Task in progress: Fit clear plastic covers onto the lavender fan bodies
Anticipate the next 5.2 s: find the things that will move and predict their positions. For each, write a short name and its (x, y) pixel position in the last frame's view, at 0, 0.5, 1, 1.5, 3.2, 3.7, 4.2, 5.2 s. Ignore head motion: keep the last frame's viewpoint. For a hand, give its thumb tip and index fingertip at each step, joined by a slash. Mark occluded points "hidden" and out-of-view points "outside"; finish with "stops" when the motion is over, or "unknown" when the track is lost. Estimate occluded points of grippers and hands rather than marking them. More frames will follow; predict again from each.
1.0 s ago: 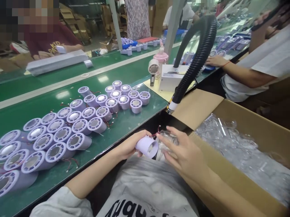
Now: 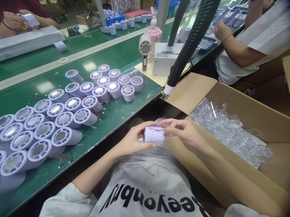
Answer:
lavender fan body: (154, 134) (155, 139) (155, 141) (156, 141) hidden (57, 72) stops
lavender fan body: (85, 117) (85, 117) (85, 117) (85, 117) (85, 117) (85, 116) (115, 131) (148, 141)
clear plastic cover: (159, 132) (160, 138) (161, 140) (161, 141) hidden hidden hidden hidden
clear plastic cover: hidden hidden hidden hidden hidden hidden (182, 137) (157, 137)
left hand: (157, 148)/(158, 124) (155, 156)/(158, 124) (153, 159)/(159, 128) (153, 161)/(159, 128) unknown
right hand: (164, 131)/(168, 136) (164, 149)/(160, 132) (165, 143)/(161, 132) (166, 130)/(162, 138) (202, 116)/(202, 114) unknown

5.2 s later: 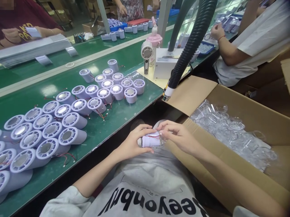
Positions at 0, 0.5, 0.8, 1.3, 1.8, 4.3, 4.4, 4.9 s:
lavender fan body: (151, 140) (152, 140) (152, 141) (152, 143) (153, 144) (80, 78) stops
lavender fan body: (96, 105) (96, 105) (96, 105) (96, 105) (96, 105) (104, 116) (124, 129) (147, 136)
clear plastic cover: (159, 136) (158, 140) (158, 141) (158, 143) (160, 143) hidden hidden hidden
clear plastic cover: hidden hidden hidden hidden hidden hidden (168, 139) (162, 137)
left hand: (155, 154)/(157, 131) (153, 156)/(155, 126) (153, 161)/(156, 129) (151, 163)/(156, 131) (152, 160)/(156, 133) (105, 110)/(108, 110) (121, 117)/(128, 122) (153, 143)/(153, 130)
right hand: (160, 130)/(164, 141) (162, 152)/(158, 134) (162, 151)/(159, 134) (163, 139)/(160, 136) (163, 127)/(156, 149) unknown

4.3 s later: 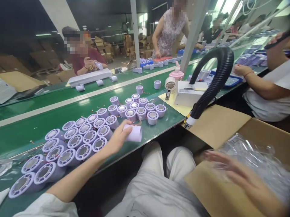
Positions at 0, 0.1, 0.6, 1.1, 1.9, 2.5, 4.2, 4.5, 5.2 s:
lavender fan body: (133, 133) (148, 148) (171, 161) (174, 160) (176, 168) (176, 169) hidden (114, 97) (114, 97)
lavender fan body: (131, 115) (131, 115) (131, 115) (131, 115) (131, 115) (131, 115) (131, 115) (131, 115) (132, 126)
clear plastic cover: hidden (192, 171) (183, 167) (179, 164) (180, 170) (181, 172) hidden hidden hidden
left hand: (135, 128)/(136, 128) (145, 137)/(149, 142) (174, 171)/(174, 156) (173, 175)/(174, 151) (172, 190)/(178, 156) (171, 192)/(179, 158) unknown

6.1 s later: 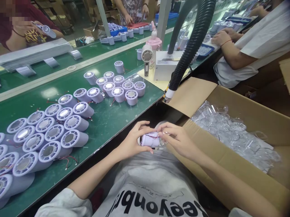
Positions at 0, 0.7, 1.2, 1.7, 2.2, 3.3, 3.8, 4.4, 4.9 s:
lavender fan body: (150, 140) (154, 141) (155, 144) (155, 144) (153, 140) hidden hidden (107, 67) (107, 67)
lavender fan body: (131, 97) (131, 97) (131, 97) (131, 97) (131, 97) (131, 97) (131, 97) (132, 95) (148, 138)
clear plastic cover: (160, 136) (158, 141) (159, 144) (159, 144) (158, 141) hidden hidden hidden hidden
clear plastic cover: hidden hidden hidden hidden hidden hidden hidden (219, 120) (168, 135)
left hand: (156, 155)/(157, 131) (151, 158)/(155, 128) (151, 162)/(156, 131) (151, 163)/(156, 132) (151, 155)/(154, 130) unknown
right hand: (159, 131)/(161, 143) (162, 151)/(158, 134) (163, 144)/(159, 134) (163, 133)/(161, 142) (165, 133)/(153, 138) (213, 115)/(212, 114) (196, 114)/(197, 114) (218, 108)/(213, 113) (167, 141)/(159, 128)

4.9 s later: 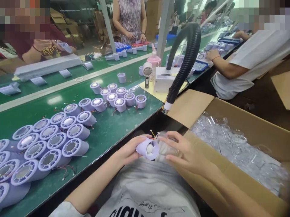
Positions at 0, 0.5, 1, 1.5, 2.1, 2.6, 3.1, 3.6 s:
lavender fan body: (148, 149) (148, 159) (154, 153) (154, 154) (156, 157) (157, 157) (161, 133) (163, 121)
clear plastic cover: (167, 146) (161, 144) (161, 150) (159, 154) (161, 158) (163, 158) (166, 136) (167, 123)
left hand: (148, 136)/(151, 138) (153, 145)/(155, 152) (157, 168)/(157, 145) (153, 161)/(155, 141) (153, 176)/(158, 144) (153, 175)/(158, 144) (160, 135)/(160, 120) (165, 119)/(164, 112)
right hand: (166, 153)/(158, 139) (163, 153)/(155, 147) (162, 144)/(165, 156) (162, 166)/(159, 151) (165, 163)/(161, 149) (166, 151)/(162, 151) (167, 128)/(163, 133) (170, 118)/(162, 119)

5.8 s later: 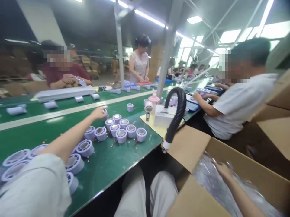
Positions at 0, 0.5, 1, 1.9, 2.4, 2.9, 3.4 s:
lavender fan body: (121, 136) (121, 138) (129, 153) (152, 204) (153, 202) (155, 207) (155, 208)
clear plastic cover: hidden (225, 174) (186, 199) (161, 200) (160, 204) (161, 208) (161, 209)

